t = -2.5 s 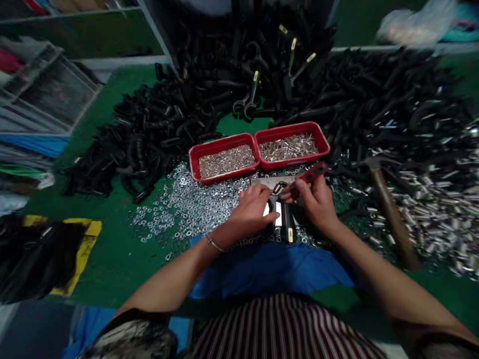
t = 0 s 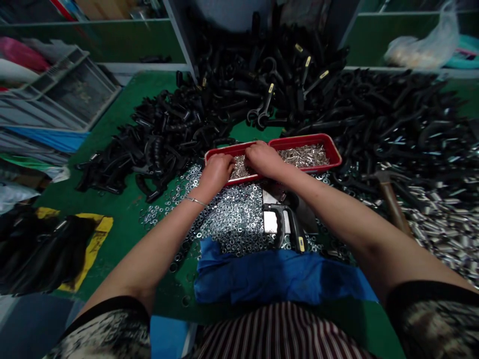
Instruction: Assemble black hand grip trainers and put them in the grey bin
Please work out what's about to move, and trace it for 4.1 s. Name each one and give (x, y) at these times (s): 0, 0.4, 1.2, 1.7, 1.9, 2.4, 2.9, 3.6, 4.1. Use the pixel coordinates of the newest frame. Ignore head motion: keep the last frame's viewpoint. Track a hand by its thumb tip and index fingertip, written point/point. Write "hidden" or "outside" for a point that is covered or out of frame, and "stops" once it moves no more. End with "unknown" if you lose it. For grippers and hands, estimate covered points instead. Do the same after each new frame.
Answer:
wooden-handled hammer: (396, 209) (396, 209) (396, 209) (396, 209) (396, 209) (396, 209) (441, 233) (348, 241) hidden
left hand: (232, 164)/(234, 164) (282, 205)/(280, 206) (281, 216)/(286, 208) (262, 188)/(267, 187) (255, 176)/(259, 175) (229, 166)/(229, 166) (233, 164)/(234, 163) (261, 176)/(262, 178) (290, 188)/(288, 192)
right hand: (248, 158)/(248, 158) (259, 157)/(256, 153) (301, 209)/(302, 210) (287, 209)/(286, 209) (288, 213)/(286, 212) (352, 205)/(353, 200) (383, 223)/(383, 205) (333, 242)/(322, 214) unknown

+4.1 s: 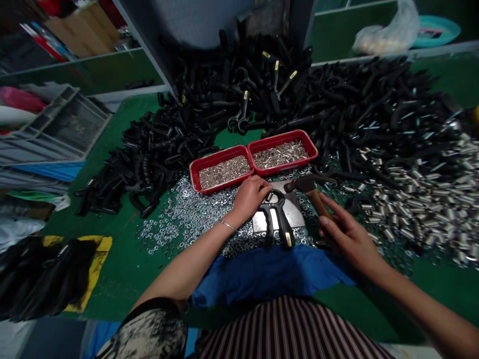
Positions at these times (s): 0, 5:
left hand: (271, 186)/(271, 189) (232, 206)/(234, 203)

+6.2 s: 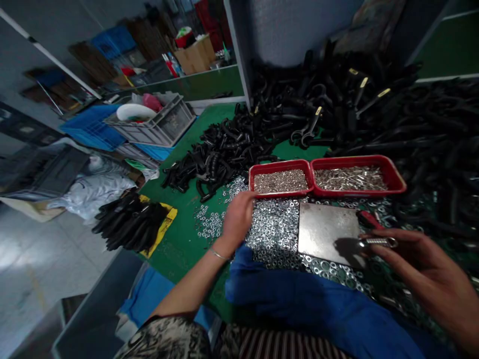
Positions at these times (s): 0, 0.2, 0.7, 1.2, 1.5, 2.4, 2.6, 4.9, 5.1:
silver coil spring: (378, 241) (385, 248) (378, 256) (370, 253) (367, 261) (351, 225) (352, 225) (331, 210) (335, 214)
short black grip handle: hidden hidden (289, 235) (332, 265) (356, 287) (351, 245) (354, 246) (338, 237) (337, 242)
left hand: (252, 203)/(261, 195) (201, 200)/(209, 195) (300, 237)/(302, 223) (370, 258)/(350, 248) (391, 293)/(374, 287) (379, 238)/(374, 238) (378, 237)/(371, 235) (351, 218)/(350, 222) (357, 223)/(355, 226)
right hand: (376, 249)/(374, 233) (381, 254)/(380, 241) (376, 262)/(380, 254) (374, 261)/(374, 253) (406, 264)/(387, 250) (412, 249)/(394, 243) (394, 252)/(380, 249) (372, 246)/(369, 237) (367, 254)/(363, 245)

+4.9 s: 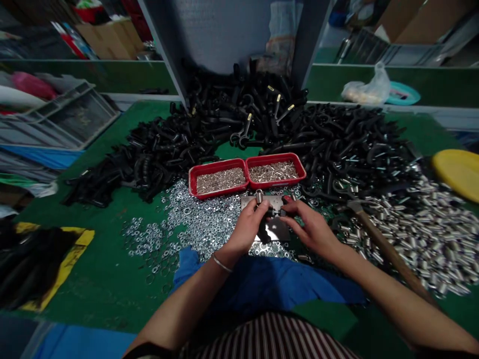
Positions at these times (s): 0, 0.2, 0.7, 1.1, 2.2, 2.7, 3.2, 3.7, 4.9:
wooden-handled hammer: (385, 246) (385, 246) (385, 246) (385, 246) hidden (377, 230) (344, 226) (313, 232) (326, 222)
silver coil spring: (259, 197) (261, 200) (262, 209) (257, 208) (271, 214) (271, 214) (271, 214) (271, 214) (284, 219)
short black grip handle: (266, 218) (264, 223) (266, 225) (263, 225) (254, 219) (254, 219) (254, 219) (259, 219) (269, 230)
left hand: (269, 200)/(271, 204) (271, 203)/(272, 206) (272, 214)/(270, 217) (266, 214)/(267, 216) (261, 173)/(262, 176) (262, 168)/(265, 167) (268, 170)/(270, 170) (262, 207)/(257, 211) (284, 252)/(269, 212)
right hand: (283, 219)/(282, 213) (279, 225)/(277, 219) (275, 215)/(274, 239) (267, 230)/(269, 238) unknown

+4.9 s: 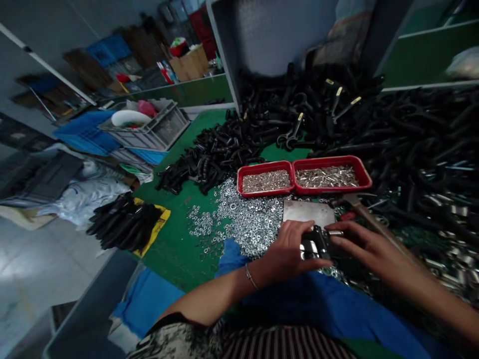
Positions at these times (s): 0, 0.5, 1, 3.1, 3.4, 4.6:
silver coil spring: (335, 233) (341, 252) (349, 243) hidden (315, 222) (313, 220)
short black grip handle: (316, 242) (316, 242) (316, 239) (323, 268) (307, 240) (305, 240)
black hooked grip handle with yellow label: (296, 130) (296, 130) (298, 125) (324, 248) (293, 232) (291, 230)
left hand: (333, 271)/(319, 224) (269, 152)/(273, 152) (296, 139)/(299, 145) unknown
right hand: (337, 239)/(329, 230) (341, 255)/(334, 243) (342, 238)/(336, 233) (327, 254)/(317, 257) (344, 196)/(344, 195) (325, 171)/(320, 170)

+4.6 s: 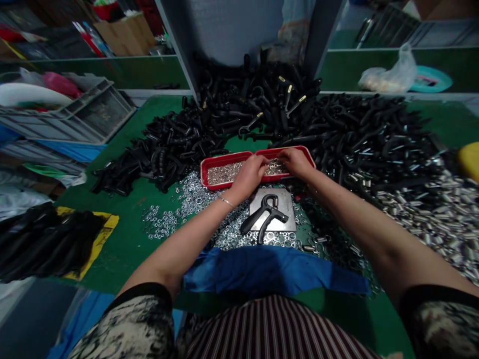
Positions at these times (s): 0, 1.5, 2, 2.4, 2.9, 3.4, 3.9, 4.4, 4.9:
red-handled screwdriver: (301, 197) (301, 197) (301, 197) (301, 197) (301, 197) (301, 197) (310, 184) (291, 185) (288, 184)
wooden-handled hammer: (338, 219) (338, 219) (331, 207) (318, 211) (308, 218) (377, 227) (377, 233) stops
silver coil spring: (275, 202) hidden (276, 205) (277, 205) (271, 203) (264, 201) (269, 197) stops
black hooked grip handle with yellow label: (257, 214) (255, 215) (260, 217) (268, 208) (282, 213) (280, 217) stops
left hand: (267, 167)/(269, 166) (270, 198)/(268, 201) (274, 205)/(269, 207) (276, 223)/(274, 208) (274, 221)/(264, 193) (263, 207)/(264, 198) (272, 215)/(268, 199) stops
right hand: (282, 159)/(278, 159) (282, 195)/(280, 195) (318, 203)/(324, 202) (311, 212)/(311, 212) (304, 223)/(301, 218) (350, 213)/(346, 209) (313, 192)/(312, 187) (282, 189)/(284, 181) (278, 191)/(282, 188)

